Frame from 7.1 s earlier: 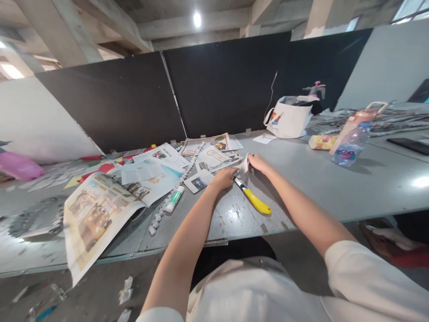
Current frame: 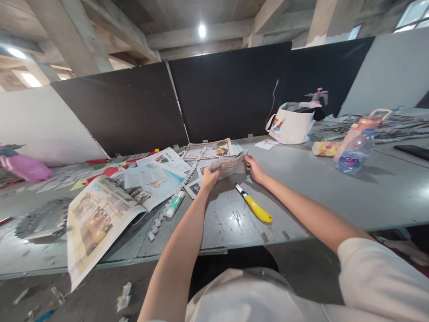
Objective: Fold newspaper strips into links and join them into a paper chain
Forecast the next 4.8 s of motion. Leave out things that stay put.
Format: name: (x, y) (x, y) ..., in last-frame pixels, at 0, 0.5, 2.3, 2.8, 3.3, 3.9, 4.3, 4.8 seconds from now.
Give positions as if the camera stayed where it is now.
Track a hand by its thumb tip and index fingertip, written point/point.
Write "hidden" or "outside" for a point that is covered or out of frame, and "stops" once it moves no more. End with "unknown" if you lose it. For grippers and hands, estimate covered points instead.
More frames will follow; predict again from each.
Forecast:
right hand: (243, 155)/(242, 158) (245, 153)/(241, 158) (246, 151)/(245, 157) (246, 151)/(244, 157) (249, 152)/(241, 158) (247, 155)/(239, 158) (240, 158)/(240, 166) (236, 161)/(238, 172)

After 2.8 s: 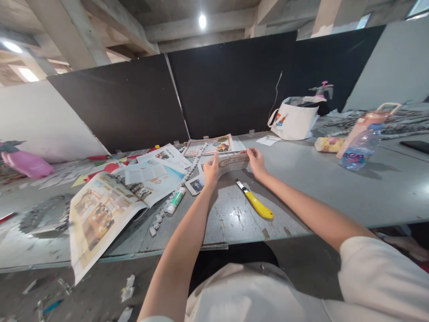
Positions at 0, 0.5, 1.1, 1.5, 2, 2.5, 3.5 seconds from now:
folded newspaper sheets: (233, 163) (233, 163) (232, 163) (227, 158) (230, 157) (228, 159) (219, 166)
left hand: (218, 154)/(220, 163) (224, 161)/(223, 162) (226, 164)/(225, 163) (219, 160)/(215, 159) (222, 160)/(218, 160) (224, 161)/(220, 160) unknown
right hand: (247, 147)/(246, 153) (250, 148)/(242, 154) (248, 151)/(241, 154) (241, 154)/(241, 162) (237, 157)/(239, 168) (237, 161)/(232, 149) (227, 174)/(219, 160)

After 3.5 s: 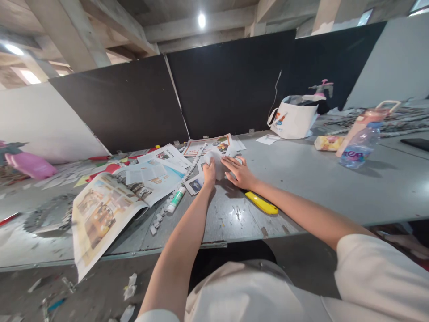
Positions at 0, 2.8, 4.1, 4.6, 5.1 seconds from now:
folded newspaper sheets: (219, 165) (228, 171) (224, 168) stops

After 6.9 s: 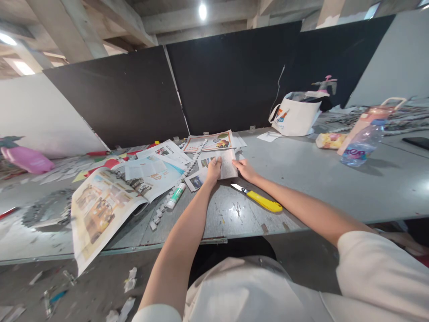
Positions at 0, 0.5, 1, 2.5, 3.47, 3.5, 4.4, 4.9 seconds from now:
folded newspaper sheets: (227, 165) (229, 167) (230, 169) (235, 173) (237, 176) stops
yellow-handled knife: (259, 199) (259, 199) (259, 199) (257, 196) (252, 195) (252, 195) (250, 194) (249, 192)

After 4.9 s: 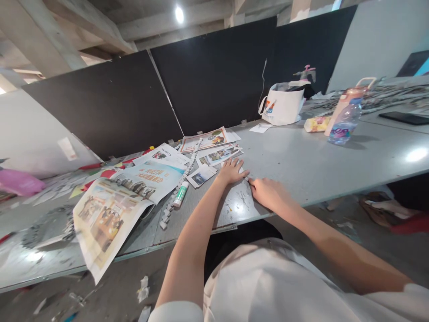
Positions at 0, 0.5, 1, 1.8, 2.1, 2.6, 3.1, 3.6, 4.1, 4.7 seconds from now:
folded newspaper sheets: (237, 172) (238, 172) (240, 171) (237, 165) (239, 167) (233, 169) (231, 175) (232, 179) (225, 167) (225, 171)
yellow-handled knife: (250, 181) (251, 180) (248, 175) (243, 165) (250, 159) (248, 156) (251, 161) stops
small newspaper pieces with dark photo: (201, 176) (201, 176) (201, 176) (201, 176) (201, 176) (206, 173) (207, 177) (209, 175) (214, 174) (218, 179)
left hand: (248, 172)/(242, 161) (247, 171)/(243, 161) (242, 169)/(242, 161) (241, 168)/(240, 161) (241, 165)/(239, 156) (206, 174)/(200, 169) (208, 178)/(199, 171) (210, 172)/(205, 166) (216, 164)/(213, 162) (222, 160)/(220, 163)
right hand: (254, 185)/(252, 187) (254, 182)/(252, 184) (252, 178)/(250, 180) (244, 164)/(244, 165) (253, 161)/(253, 162) (242, 160)/(246, 158) (229, 171)/(233, 165) (232, 173)/(231, 169) (226, 162)/(226, 161) (222, 162)/(229, 161)

